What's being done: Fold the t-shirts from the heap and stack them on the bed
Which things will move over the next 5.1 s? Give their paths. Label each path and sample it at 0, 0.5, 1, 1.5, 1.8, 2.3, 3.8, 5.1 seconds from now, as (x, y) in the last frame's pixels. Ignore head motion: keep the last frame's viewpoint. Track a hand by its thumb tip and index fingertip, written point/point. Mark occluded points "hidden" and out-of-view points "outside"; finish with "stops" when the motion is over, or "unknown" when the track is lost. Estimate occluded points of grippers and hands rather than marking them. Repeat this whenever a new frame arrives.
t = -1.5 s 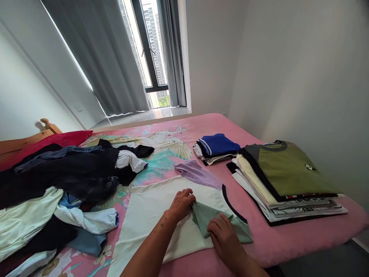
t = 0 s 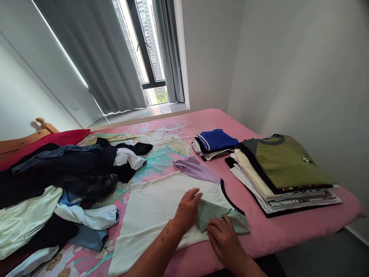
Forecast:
cream t-shirt with green and lilac sleeves: (173, 211) (173, 212) (172, 212) (173, 211) (173, 212) (172, 212) (176, 204) (169, 226)
left hand: (193, 204)/(202, 195) (205, 220)/(196, 197) (202, 217)/(195, 197) (203, 219)/(195, 197) (204, 221)/(196, 197) (206, 224)/(195, 197) (136, 186)/(138, 186) (121, 230)/(127, 230)
right hand: (212, 232)/(205, 230) (212, 226)/(217, 206) (230, 240)/(220, 231) (209, 248)/(205, 224) (220, 237)/(218, 214) (221, 227)/(220, 207) unknown

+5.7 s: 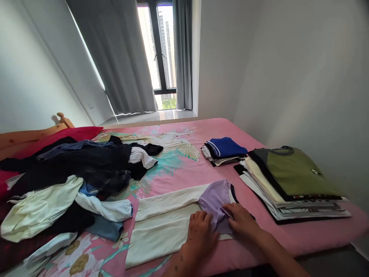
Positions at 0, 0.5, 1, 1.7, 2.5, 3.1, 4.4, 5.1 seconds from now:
cream t-shirt with green and lilac sleeves: (184, 219) (192, 218) (191, 215) (195, 215) (191, 215) (190, 218) stops
left hand: (214, 231)/(213, 223) (210, 229)/(213, 229) (224, 230)/(223, 216) (239, 229)/(238, 221) (223, 219)/(223, 207) (222, 225)/(216, 208) (207, 236)/(209, 230) (213, 217)/(215, 204)
right hand: (233, 219)/(223, 209) (249, 231)/(244, 228) (248, 227)/(243, 223) (246, 228)/(244, 227) (235, 205)/(225, 199) (234, 196)/(230, 188) (200, 192)/(202, 194) (217, 194)/(214, 191)

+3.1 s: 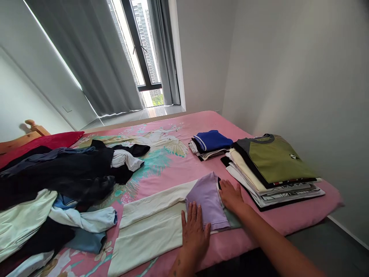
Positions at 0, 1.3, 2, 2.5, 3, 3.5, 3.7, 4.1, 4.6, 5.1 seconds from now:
cream t-shirt with green and lilac sleeves: (175, 219) (170, 219) (172, 218) (172, 215) (171, 216) (173, 210) (172, 211) (171, 213) (174, 217) (174, 222)
left hand: (206, 223)/(201, 205) (191, 236)/(193, 230) (196, 216)/(199, 203) (193, 216)/(193, 200) (191, 213)/(191, 200) (192, 204)/(196, 195) (194, 209)/(196, 196) (195, 214)/(194, 197) (171, 232)/(173, 217) (117, 251)/(119, 238)
right hand: (219, 191)/(215, 183) (185, 192)/(188, 192) (201, 192)/(199, 188) (204, 188)/(203, 188) (209, 179)/(209, 180) (198, 223)/(193, 215) (204, 203)/(199, 195) (208, 201)/(202, 192) (187, 205)/(187, 193) (178, 217)/(182, 199)

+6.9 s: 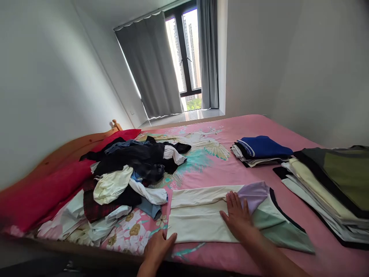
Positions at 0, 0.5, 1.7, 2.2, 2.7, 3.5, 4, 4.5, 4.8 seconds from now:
cream t-shirt with green and lilac sleeves: (220, 214) (222, 216) (221, 208) (235, 203) (242, 204) (247, 207) (249, 207) (252, 202) (253, 202)
left hand: (173, 232)/(166, 239) (173, 230)/(168, 239) (179, 227)/(181, 229) (230, 219)/(230, 218) (274, 227)/(281, 230) (285, 231)/(291, 234) (286, 237)/(296, 233) (265, 221)/(271, 213) (269, 224)/(273, 213)
right hand: (222, 209)/(225, 194) (171, 217)/(171, 207) (174, 207)/(176, 197) (217, 178)/(214, 179) (260, 185)/(254, 183) (267, 189)/(264, 190) (269, 188)/(266, 189) (297, 216)/(305, 228) (295, 226)/(303, 241)

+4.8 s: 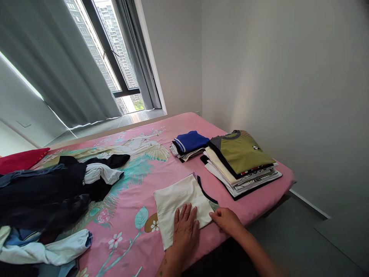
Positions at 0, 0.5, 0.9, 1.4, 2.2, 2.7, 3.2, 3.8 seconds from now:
cream t-shirt with green and lilac sleeves: (182, 205) (182, 205) (181, 206) (181, 212) (180, 216) (181, 217) (180, 209) (144, 174)
left hand: (194, 220)/(197, 207) (197, 223)/(199, 211) (193, 222)/(193, 207) (177, 243)/(176, 224) (168, 246)/(170, 250) (168, 251)/(170, 249) unknown
right hand: (211, 211)/(216, 221) (217, 215)/(216, 219) (201, 208)/(197, 197) (173, 210)/(168, 201) (156, 215)/(153, 204) (162, 201)/(156, 198) (162, 188)/(161, 189) (166, 171)/(164, 171)

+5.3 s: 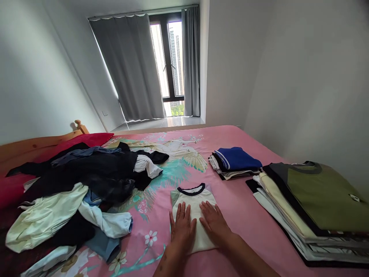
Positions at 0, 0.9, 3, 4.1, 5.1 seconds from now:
cream t-shirt with green and lilac sleeves: (195, 217) (198, 214) (197, 205) (197, 207) (197, 210)
left hand: (191, 221)/(187, 208) (169, 191)/(172, 198) (173, 188)/(173, 192) (170, 194)/(173, 193) (168, 194)/(168, 195)
right hand: (204, 217)/(203, 205) (212, 183)/(212, 190) (211, 183)/(210, 184) (213, 186)/(211, 186) (209, 185)/(209, 190)

